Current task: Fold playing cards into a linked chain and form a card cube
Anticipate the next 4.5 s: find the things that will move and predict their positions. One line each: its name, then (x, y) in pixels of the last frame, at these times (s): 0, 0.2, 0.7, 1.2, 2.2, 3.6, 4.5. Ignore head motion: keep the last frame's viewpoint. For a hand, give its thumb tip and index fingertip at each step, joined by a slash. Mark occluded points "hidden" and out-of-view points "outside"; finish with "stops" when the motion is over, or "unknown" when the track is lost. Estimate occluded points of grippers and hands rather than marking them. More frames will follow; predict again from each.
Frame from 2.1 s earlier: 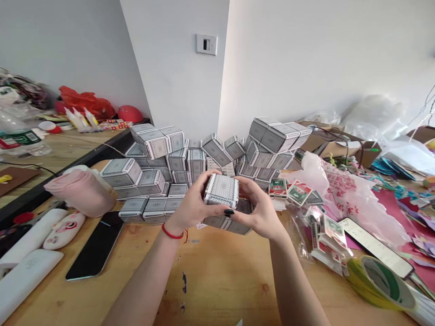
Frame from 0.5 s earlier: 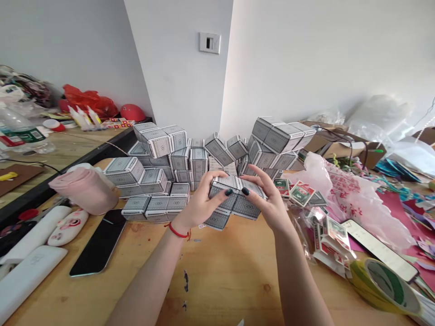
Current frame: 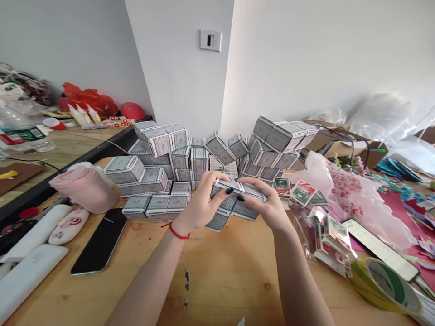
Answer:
L-shaped block of card cubes: (234, 201) (233, 196) (234, 194) (234, 195) (229, 197) (225, 239) (225, 239)
left hand: (228, 189)/(229, 180) (228, 190)/(224, 168) (228, 195)/(223, 167) (226, 193)/(225, 175) (216, 179)/(212, 167) (208, 222)/(209, 220) (207, 241)/(208, 226)
right hand: (242, 197)/(239, 185) (247, 187)/(245, 179) (254, 183)/(250, 177) (252, 187)/(244, 175) (246, 183)/(241, 174) (226, 214)/(228, 220) (247, 231)/(244, 227)

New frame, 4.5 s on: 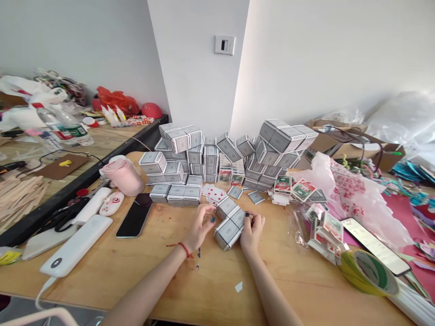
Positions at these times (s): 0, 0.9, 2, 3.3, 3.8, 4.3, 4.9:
L-shaped block of card cubes: (230, 222) (222, 223) (223, 222) (240, 233) (233, 233) (221, 239) (225, 232)
left hand: (215, 221)/(217, 210) (206, 236)/(216, 215) (206, 209)/(213, 211) (217, 218)/(222, 206) (220, 221)/(221, 207) (216, 218)/(223, 208) (212, 208)/(222, 201)
right hand: (248, 217)/(246, 215) (232, 221)/(236, 203) (240, 230)/(245, 206) (251, 218)/(245, 215) (245, 221)/(239, 222) (231, 226)/(227, 230) (235, 218)/(229, 219)

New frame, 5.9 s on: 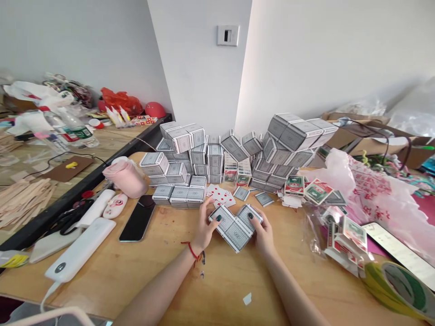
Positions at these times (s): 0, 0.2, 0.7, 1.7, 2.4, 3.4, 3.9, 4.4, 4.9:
L-shaped block of card cubes: (236, 227) (235, 227) (233, 228) (233, 228) (230, 248) (234, 238) (239, 231) (237, 223) (239, 244)
left hand: (220, 218)/(214, 199) (228, 226)/(218, 206) (220, 217)/(219, 208) (217, 215)/(217, 211) (220, 229)/(227, 231) (221, 218)/(222, 214) (226, 252)/(221, 206) (215, 216)/(219, 210) (223, 226)/(223, 225)
right hand: (251, 218)/(251, 207) (251, 217)/(250, 208) (253, 217)/(248, 211) (250, 223)/(247, 210) (251, 236)/(241, 224) (249, 219)/(242, 215) (252, 221)/(252, 219) (253, 218)/(243, 217) (245, 229)/(241, 222)

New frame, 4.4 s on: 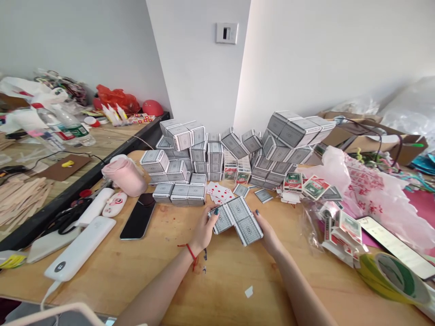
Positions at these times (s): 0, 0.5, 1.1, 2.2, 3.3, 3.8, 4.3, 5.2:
L-shaped block of card cubes: (238, 219) (240, 239) (244, 217) (183, 175) (183, 163) (181, 167) (181, 167) (189, 166)
single grey card cube: (154, 161) (154, 161) (154, 161) (154, 161) hidden (144, 163) (148, 162) hidden
left hand: (216, 212)/(220, 207) (224, 221)/(224, 221) (231, 233)/(230, 210) (165, 174)/(168, 171) (168, 153)/(172, 159) (142, 164)/(132, 156) (158, 166)/(142, 151) unknown
right hand: (254, 214)/(243, 213) (246, 224)/(242, 217) (257, 215)/(253, 212) (243, 219)/(241, 216) (241, 220)/(239, 218) (241, 221)/(238, 221) (233, 220)/(231, 217) (204, 197)/(206, 176)

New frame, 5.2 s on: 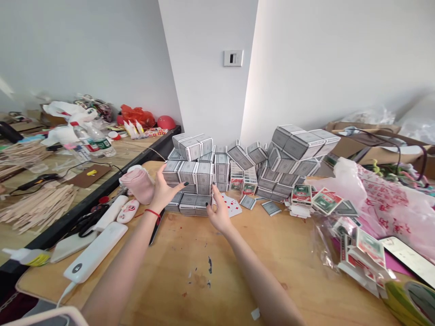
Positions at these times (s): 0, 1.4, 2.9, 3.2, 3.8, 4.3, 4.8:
right hand: (210, 207)/(213, 186) (238, 218)/(236, 213) unknown

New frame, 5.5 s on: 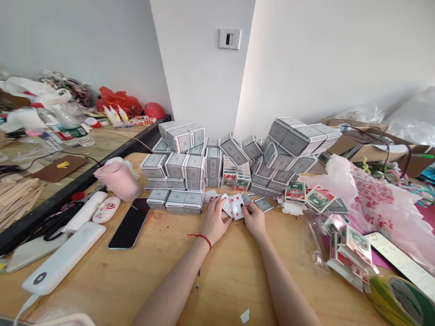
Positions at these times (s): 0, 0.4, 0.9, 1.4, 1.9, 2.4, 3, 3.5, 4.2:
red playing card with many pips: (237, 206) (237, 204) (238, 204) (238, 205) (234, 208) (235, 215) (233, 220) stops
red playing card with few pips: (227, 205) (222, 201) (223, 201) (223, 202) (227, 208) (226, 212) (226, 216) (224, 215) (222, 217)
left hand: (229, 217)/(227, 200) (228, 214)/(224, 200) (228, 213)/(222, 198) (227, 214)/(222, 197) (233, 220)/(228, 201) (225, 212)/(223, 217) (226, 212)/(219, 222) (226, 210)/(218, 223) (226, 213)/(225, 219)
right hand: (242, 206)/(242, 210) (243, 205)/(243, 210) (242, 205)/(241, 210) (243, 205)/(240, 209) (242, 207)/(241, 199) (238, 214)/(237, 212) stops

